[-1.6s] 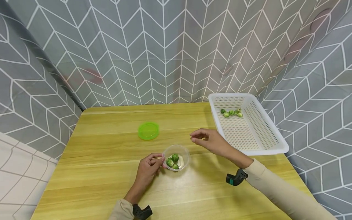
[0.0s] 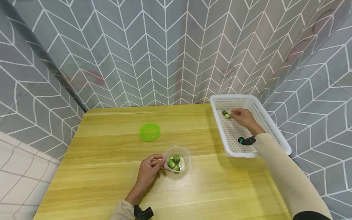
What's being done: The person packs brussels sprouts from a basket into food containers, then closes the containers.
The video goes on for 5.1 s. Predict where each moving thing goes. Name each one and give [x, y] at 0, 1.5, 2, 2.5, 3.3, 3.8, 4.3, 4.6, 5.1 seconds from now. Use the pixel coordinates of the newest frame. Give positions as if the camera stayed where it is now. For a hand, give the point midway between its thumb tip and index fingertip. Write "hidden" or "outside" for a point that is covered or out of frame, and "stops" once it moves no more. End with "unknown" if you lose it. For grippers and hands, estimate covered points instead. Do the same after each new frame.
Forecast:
light green brussels sprout: [227, 116] [227, 116] [227, 116] [227, 114] [225, 112] [213, 118] [200, 127] [193, 135] [184, 146]
right hand: [230, 113] [229, 117] [228, 117] [229, 115] [226, 112] [213, 118] [200, 128] [192, 136] [183, 146]

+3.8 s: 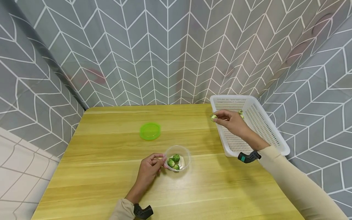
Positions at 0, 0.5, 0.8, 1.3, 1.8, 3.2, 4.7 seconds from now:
light green brussels sprout: [214, 118] [201, 127] [194, 134] [185, 145] [180, 155] [181, 162] [182, 162]
right hand: [213, 118] [201, 127] [193, 135] [184, 146] [177, 156] [176, 167] [212, 129]

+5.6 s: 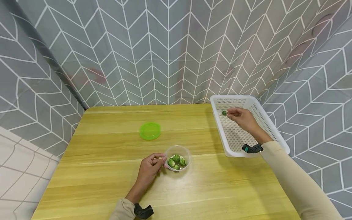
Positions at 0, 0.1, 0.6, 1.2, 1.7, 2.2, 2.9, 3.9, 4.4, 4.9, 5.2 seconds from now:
right hand: [228, 114] [228, 113] [229, 111] [227, 111] [225, 111] [222, 112] [222, 114] [228, 112] [230, 113] [228, 115] [221, 118]

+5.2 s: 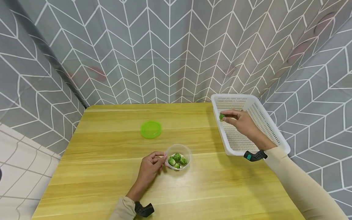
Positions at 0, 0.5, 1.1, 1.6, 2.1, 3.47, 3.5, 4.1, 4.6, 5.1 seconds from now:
dark green brussels sprout: [222, 117] [206, 126] [190, 141] [179, 149] [172, 153] [170, 155] stops
right hand: [222, 117] [206, 126] [189, 142] [177, 150] [170, 154] [178, 150] [178, 150] [190, 142] [206, 129] [222, 117]

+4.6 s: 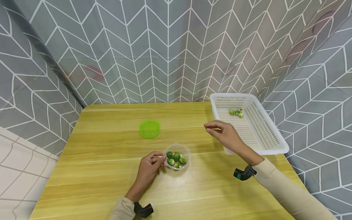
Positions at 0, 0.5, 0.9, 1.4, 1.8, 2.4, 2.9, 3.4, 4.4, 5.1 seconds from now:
right hand: [205, 129] [222, 117] [237, 110] [249, 108] [249, 107] [245, 105] [243, 109] [243, 112] [240, 111] [239, 111]

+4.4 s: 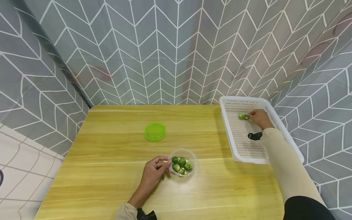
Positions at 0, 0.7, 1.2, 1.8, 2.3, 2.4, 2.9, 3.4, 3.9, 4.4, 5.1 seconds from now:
small pale brussels sprout: [249, 116] [249, 116] [249, 112] [246, 111] [239, 116] [237, 117] [224, 125] [210, 136] [199, 148] [187, 157] [179, 170]
right hand: [250, 115] [249, 116] [250, 111] [247, 110] [240, 116] [239, 117] [224, 125] [211, 136] [199, 148] [187, 158] [178, 173]

